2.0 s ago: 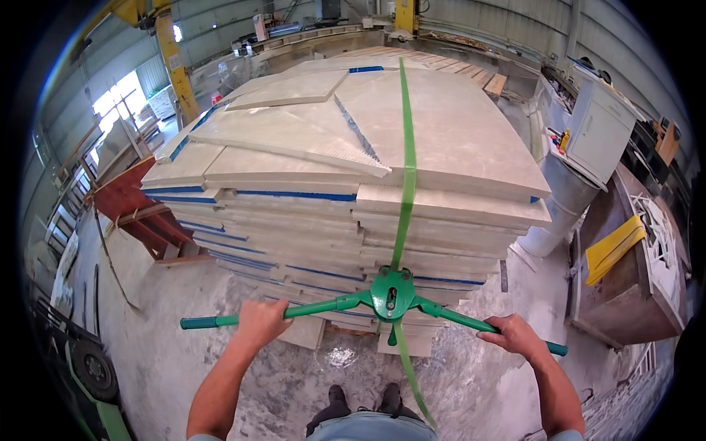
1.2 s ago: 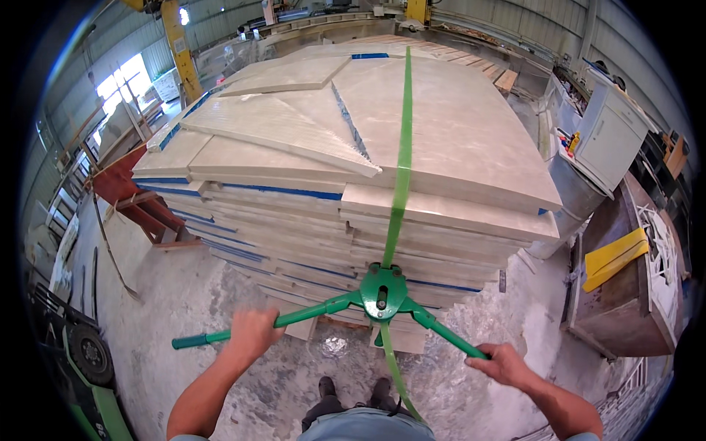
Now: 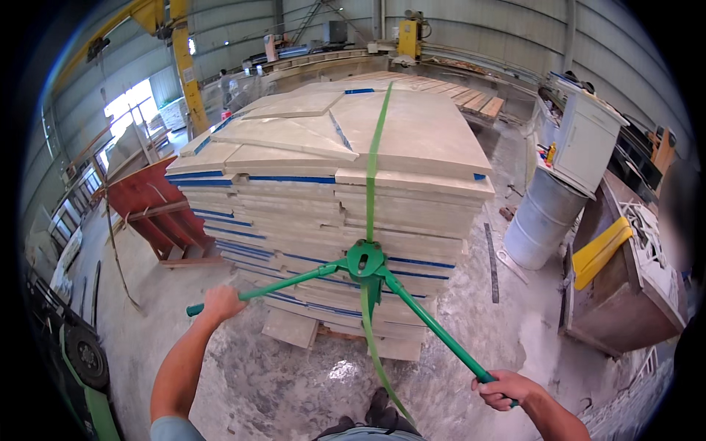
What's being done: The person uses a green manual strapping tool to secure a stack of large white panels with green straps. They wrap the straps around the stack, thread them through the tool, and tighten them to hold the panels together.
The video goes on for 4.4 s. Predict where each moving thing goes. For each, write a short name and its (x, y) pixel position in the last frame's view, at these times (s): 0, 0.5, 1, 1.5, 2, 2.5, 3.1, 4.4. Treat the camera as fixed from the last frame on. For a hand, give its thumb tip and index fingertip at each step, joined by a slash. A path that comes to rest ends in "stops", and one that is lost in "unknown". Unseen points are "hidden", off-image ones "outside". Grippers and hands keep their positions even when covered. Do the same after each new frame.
green long-handled strap crimper: (365, 262) (363, 268) (363, 268) (362, 267) (365, 261) (370, 262) (375, 323) outside
left hand: (247, 301)/(236, 301) (256, 319)/(246, 315) (231, 331)/(221, 331) (267, 378)/(259, 383) (271, 381)/(263, 383) (237, 328)/(233, 327) (231, 396)/(228, 396) outside
right hand: (485, 392)/(478, 392) (414, 422)/(423, 431) (396, 420)/(414, 438) (315, 412)/(323, 427) (392, 421)/(407, 427) (490, 299)/(492, 298) (496, 345)/(505, 342) outside

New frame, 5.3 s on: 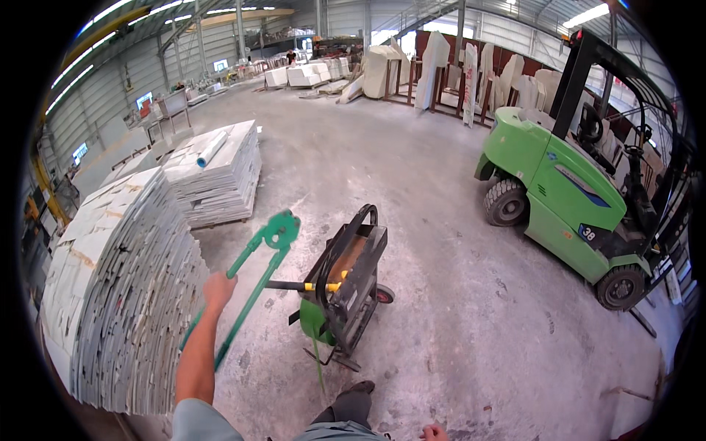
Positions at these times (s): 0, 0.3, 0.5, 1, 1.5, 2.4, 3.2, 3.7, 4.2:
green long-handled strap crimper: (270, 245) (321, 257) (330, 253) (328, 252) hidden hidden hidden hidden hidden
left hand: (235, 278)/(230, 283) (283, 251)/(281, 250) (311, 242)/(310, 241) (320, 256)/(323, 247) (398, 222)/(402, 215) outside unknown
right hand: (427, 428)/(430, 428) (439, 434)/(438, 435) outside outside outside outside unknown

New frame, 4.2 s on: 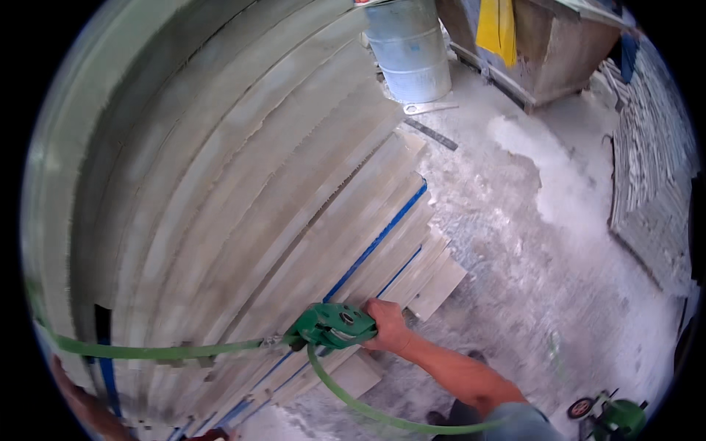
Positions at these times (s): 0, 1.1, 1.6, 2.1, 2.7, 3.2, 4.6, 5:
green strap tensioner: (331, 326) (500, 423) outside outside outside outside (52, 321) (56, 318)
long green plastic strap: (381, 418) (381, 418) (381, 418) (381, 418) (381, 418) outside outside (609, 419)
right hand: (361, 340)/(367, 323) (502, 436)/(502, 434) outside outside outside outside outside (577, 424)/(574, 420)

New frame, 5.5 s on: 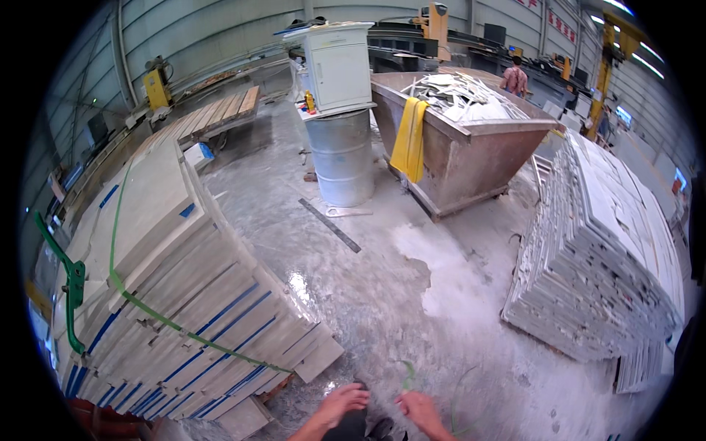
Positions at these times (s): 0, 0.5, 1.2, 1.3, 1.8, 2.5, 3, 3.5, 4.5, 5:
long green plastic strap: (408, 380) (400, 259) (391, 150) (389, 138) (335, 115) (292, 97) (301, 129) (274, 120) (251, 85) (251, 96)
left hand: (352, 389)/(359, 387) (417, 296)/(424, 303) (421, 222)/(426, 230) (411, 207)/(416, 213) (359, 159)/(364, 165) (319, 139)/(322, 142) (322, 164)/(324, 167) (295, 154)/(299, 159) (260, 114)/(263, 116) (258, 116)/(260, 118)
right hand: (407, 396)/(400, 405) (418, 318)/(421, 318) (409, 212)/(411, 212) (400, 192)/(403, 195) (360, 162)/(359, 168) (307, 129)/(309, 134) (323, 164)/(324, 171) (286, 146)/(287, 151) (259, 115)/(258, 118) (253, 133)/(253, 138)

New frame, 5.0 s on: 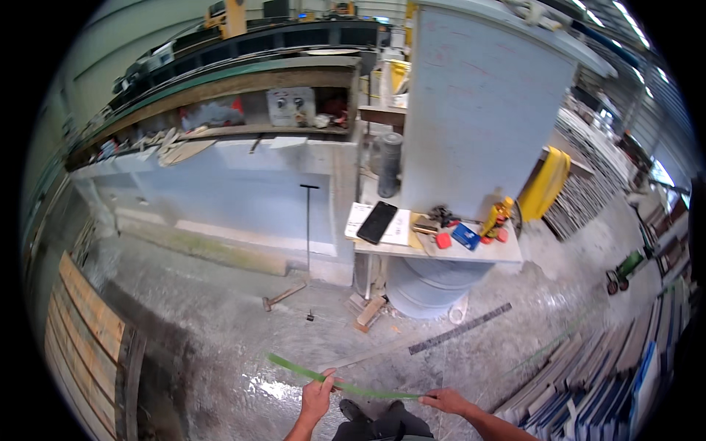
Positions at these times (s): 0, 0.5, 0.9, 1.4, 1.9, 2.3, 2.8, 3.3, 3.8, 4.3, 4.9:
long green plastic strap: (347, 388) (323, 401) outside outside hidden hidden outside outside hidden hidden hidden
left hand: (330, 377)/(334, 373) (295, 372)/(303, 373) outside outside outside outside outside outside outside outside outside
right hand: (422, 400)/(429, 402) outside outside outside unknown

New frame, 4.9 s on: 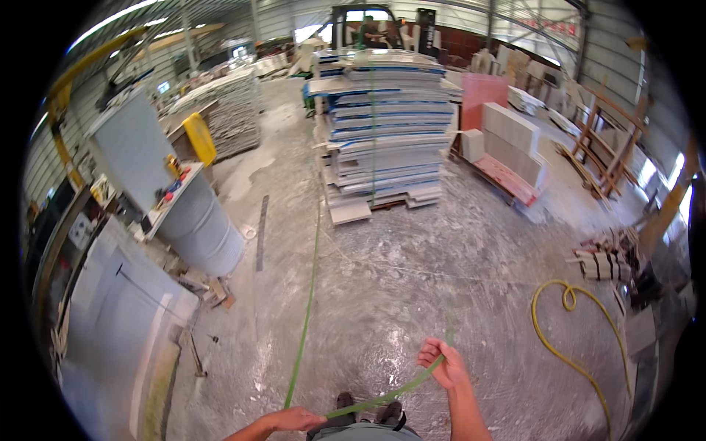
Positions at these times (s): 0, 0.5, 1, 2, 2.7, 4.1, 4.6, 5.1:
long green plastic strap: (414, 383) (398, 376) (368, 386) (473, 410) (427, 401) (467, 261) (456, 207) (454, 189)
left hand: (323, 418)/(308, 429) (319, 413)/(307, 425) (348, 398)/(343, 401) (292, 425)/(283, 430) outside (421, 284)/(416, 294) (400, 259)/(399, 261) (401, 207)/(399, 210)
right hand: (444, 344)/(432, 340) (427, 358)/(427, 358) (392, 363)/(375, 375) (513, 358)/(507, 376) (443, 360)/(439, 371) (466, 253)/(460, 258) (461, 194)/(455, 197) (456, 194)/(456, 198)

